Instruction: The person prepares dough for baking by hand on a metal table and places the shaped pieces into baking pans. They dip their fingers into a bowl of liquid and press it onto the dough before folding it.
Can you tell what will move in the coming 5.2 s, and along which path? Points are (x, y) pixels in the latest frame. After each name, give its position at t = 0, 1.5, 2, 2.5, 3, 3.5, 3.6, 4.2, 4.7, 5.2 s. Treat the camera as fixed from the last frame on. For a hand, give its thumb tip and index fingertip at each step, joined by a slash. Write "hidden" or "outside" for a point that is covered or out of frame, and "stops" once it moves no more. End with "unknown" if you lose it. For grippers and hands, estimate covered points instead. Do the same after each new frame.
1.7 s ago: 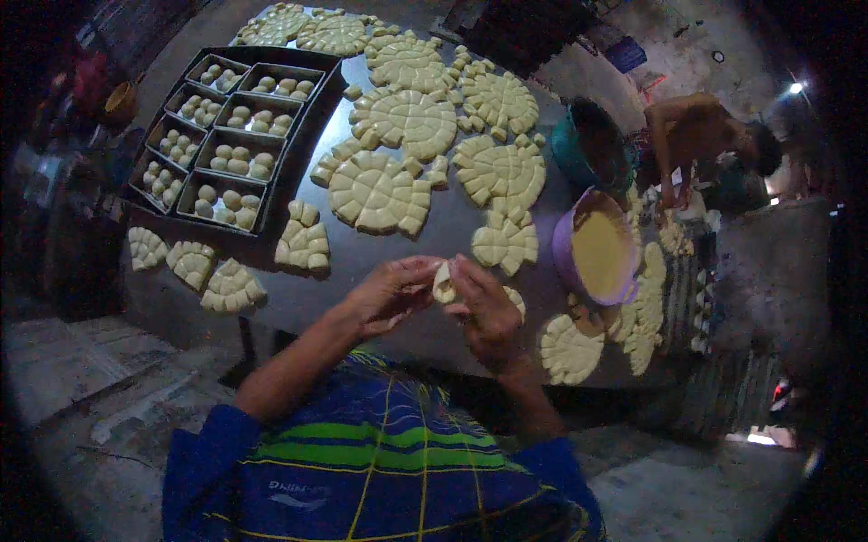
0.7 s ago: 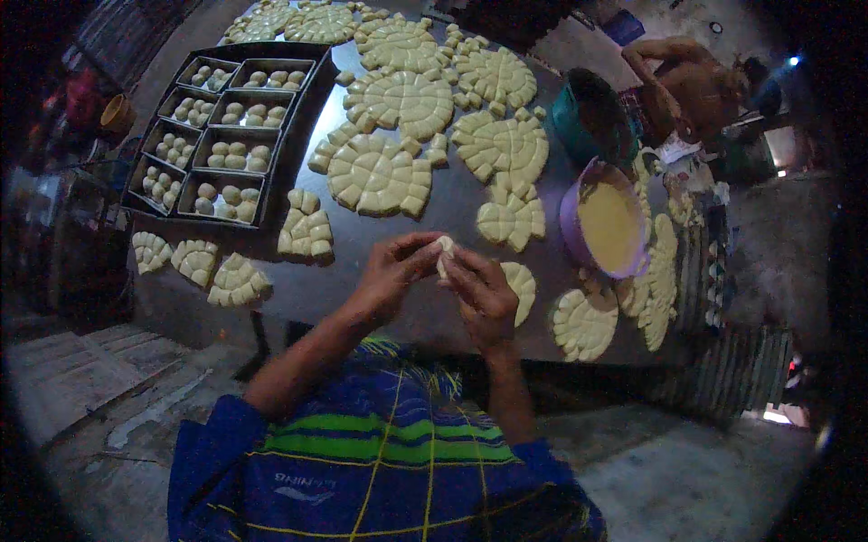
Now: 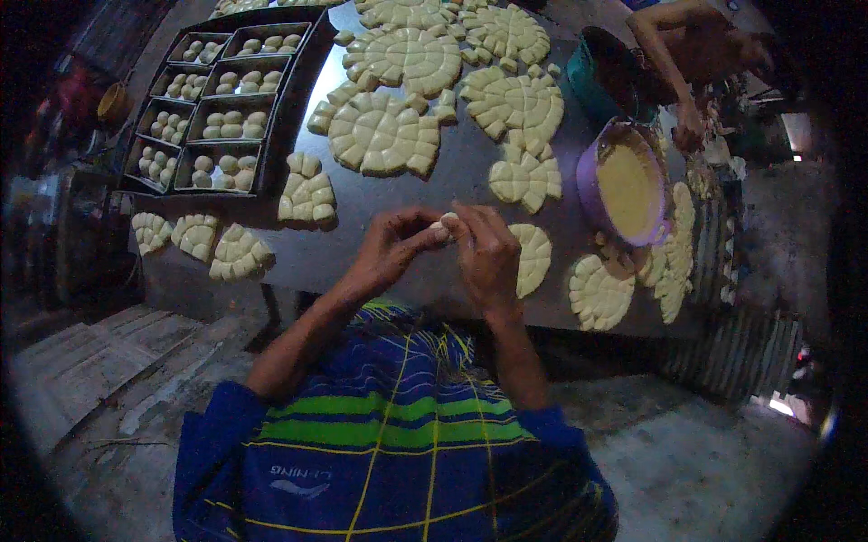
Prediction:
small pale dough piece: (446, 225) (413, 248) stops
small pale dough piece: hidden (533, 200) (533, 200) (548, 191) (551, 249) (534, 241) (525, 242) (596, 229) (644, 220) (632, 84)
left hand: (442, 228)/(445, 227) (317, 221)/(315, 196) (340, 221)/(339, 201) (411, 226)/(409, 211) (480, 232)/(481, 225) (514, 235)/(502, 207) (526, 238)/(518, 201) (570, 252)/(570, 229) (344, 191)/(349, 187) (325, 217)/(329, 211)
right hand: (453, 222)/(455, 206) (416, 266)/(412, 250) (528, 205)/(530, 194) (549, 198)/(549, 189) (553, 259)/(543, 246) (508, 248)/(511, 234) (510, 249)/(513, 235) (544, 249)/(541, 231) (647, 220)/(647, 202) (623, 91)/(621, 85)

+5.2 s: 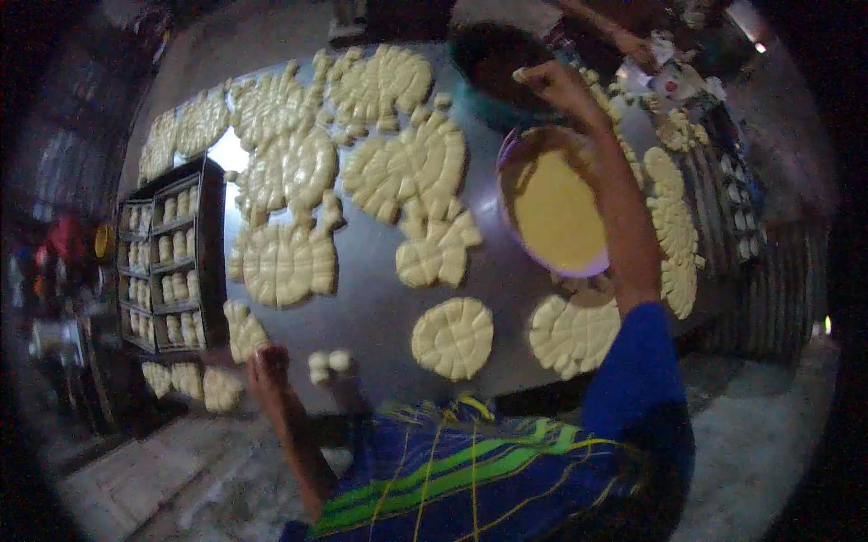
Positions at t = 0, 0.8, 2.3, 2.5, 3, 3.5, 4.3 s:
small pale dough piece: (522, 75) (508, 104) (324, 362) (330, 378) (319, 356) (320, 352) (335, 359)
left hand: (256, 359)/(261, 350) (257, 350)/(267, 345) (323, 361)/(326, 351) (319, 372)/(327, 366) (307, 345)/(322, 332) (309, 360)/(318, 339) (324, 365)/(331, 359)
right hand: (521, 86)/(519, 79) (505, 104)/(494, 106) (360, 367)/(338, 356) (347, 371)/(334, 360) (328, 371)/(307, 358) (334, 359)/(336, 345) (335, 363)/(334, 349)

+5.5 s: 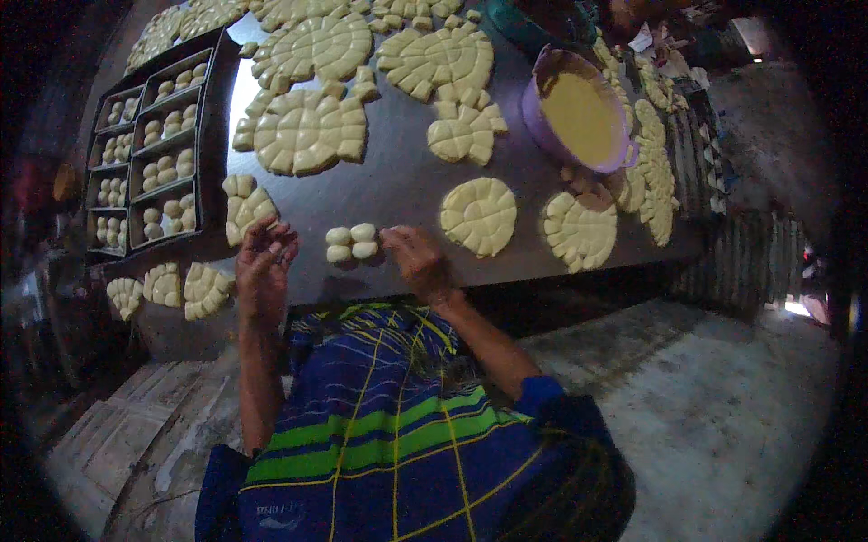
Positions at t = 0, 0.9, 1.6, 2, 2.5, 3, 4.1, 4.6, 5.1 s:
small pale dough piece: hidden (505, 211) (552, 244) (608, 143) (582, 158) (593, 150) (408, 189) (374, 214) (363, 187)
left hand: (276, 246)/(270, 217) (411, 220)/(404, 203) (571, 251)/(567, 229) (454, 213)/(456, 208) (413, 205)/(409, 202) (455, 202)/(456, 201) (403, 195)/(398, 188) (366, 200)/(380, 197) (362, 192)/(372, 182)
right hand: (401, 248)/(391, 232) (506, 211)/(493, 200) (529, 237)/(521, 219) (603, 158)/(598, 144) (577, 163)/(570, 155) (589, 160)/(579, 141) (432, 220)/(416, 205) (414, 215)/(404, 195) (381, 211)/(384, 185)

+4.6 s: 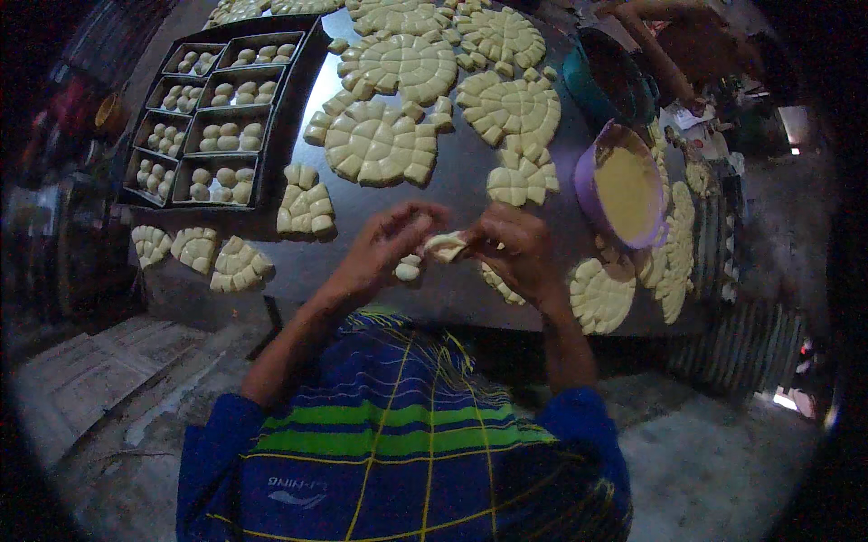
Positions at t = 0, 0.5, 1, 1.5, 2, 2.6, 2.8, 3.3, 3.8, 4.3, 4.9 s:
small pale dough piece: (446, 245) (441, 219) (444, 229) (450, 244) (444, 256) (444, 251) (435, 261) stops
small pale dough piece: hidden hidden hidden hidden hidden (536, 194) (536, 194) (536, 194) (555, 248) (515, 258) (591, 156)
left hand: (435, 229)/(444, 228) (430, 220)/(438, 212) (437, 224)/(441, 213) (447, 249)/(447, 243) (448, 255)/(442, 217) (385, 217)/(381, 166) (338, 219)/(334, 184) (345, 237)/(343, 206) (395, 233)/(396, 218) (496, 210)/(519, 200) (558, 261)/(554, 249)
right hand: (471, 252)/(468, 232) (444, 241)/(453, 219) (450, 246)/(454, 228) (449, 244)/(453, 229) (465, 255)/(461, 252) (452, 265)/(451, 246) (448, 268)/(445, 255) (551, 187)/(548, 179) (553, 254)/(549, 240) (494, 266)/(501, 247) (540, 265)/(528, 243)

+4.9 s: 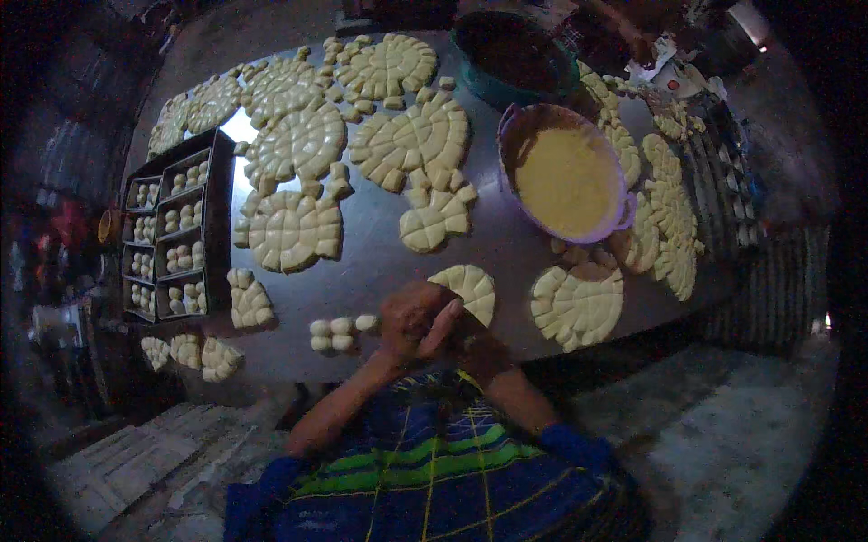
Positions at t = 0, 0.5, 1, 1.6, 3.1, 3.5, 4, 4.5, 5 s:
small pale dough piece: (468, 169) (504, 65) (504, 85) (514, 81) (309, 301) (278, 309) (288, 337) (272, 318) (281, 317)
left hand: (454, 308)/(455, 292) (351, 276)/(360, 271) (315, 302)/(318, 296) (318, 292)/(319, 288) (301, 297)/(319, 295) (300, 303)/(301, 292) (298, 310)/(323, 311) (299, 303)/(313, 289) (311, 306)/(319, 287)
right hand: (441, 314)/(426, 293) (498, 82)/(488, 70) (501, 86)/(488, 89) (515, 84)/(499, 79) (360, 299)/(361, 256) (348, 321)/(314, 314) (344, 326)/(334, 308) (315, 322)/(302, 305) (327, 312)/(329, 299)

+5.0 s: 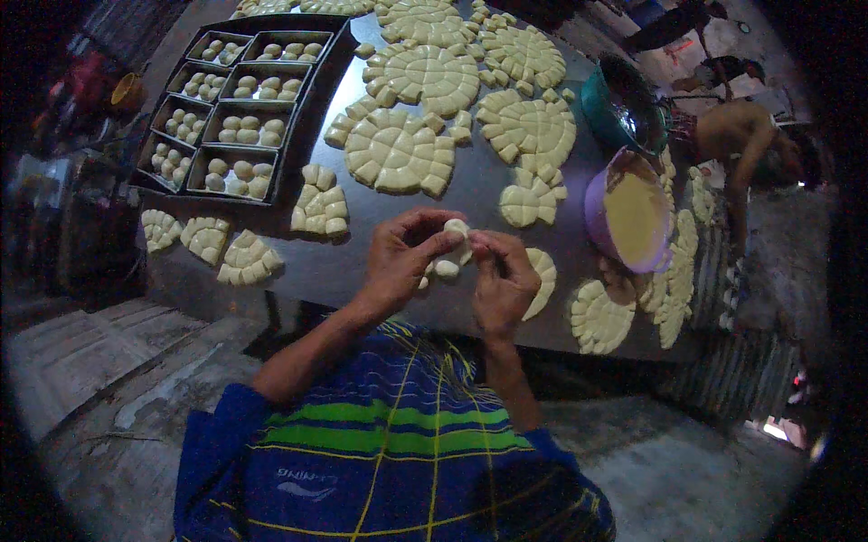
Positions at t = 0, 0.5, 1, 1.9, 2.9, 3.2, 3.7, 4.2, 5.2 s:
small pale dough piece: (457, 234) (469, 249) (457, 260) (443, 286) stops
small pale dough piece: hidden hidden hidden (561, 196) (561, 196) (560, 195) (571, 243) (580, 317) (617, 255)
left hand: (457, 235)/(462, 220) (462, 250)/(468, 248) (462, 260)/(461, 231) (401, 288)/(419, 249) (409, 273)/(414, 247) (412, 265)/(412, 250) (525, 295)/(531, 271) (572, 328)/(578, 297) (462, 254)/(462, 255)
right hand: (468, 248)/(476, 236) (474, 246)/(479, 231) (472, 263)/(473, 258) (437, 299)/(448, 271) (559, 201)/(557, 189) (567, 204)/(567, 194) (517, 299)/(507, 274) (575, 327)/(568, 303) (616, 258)/(609, 247)

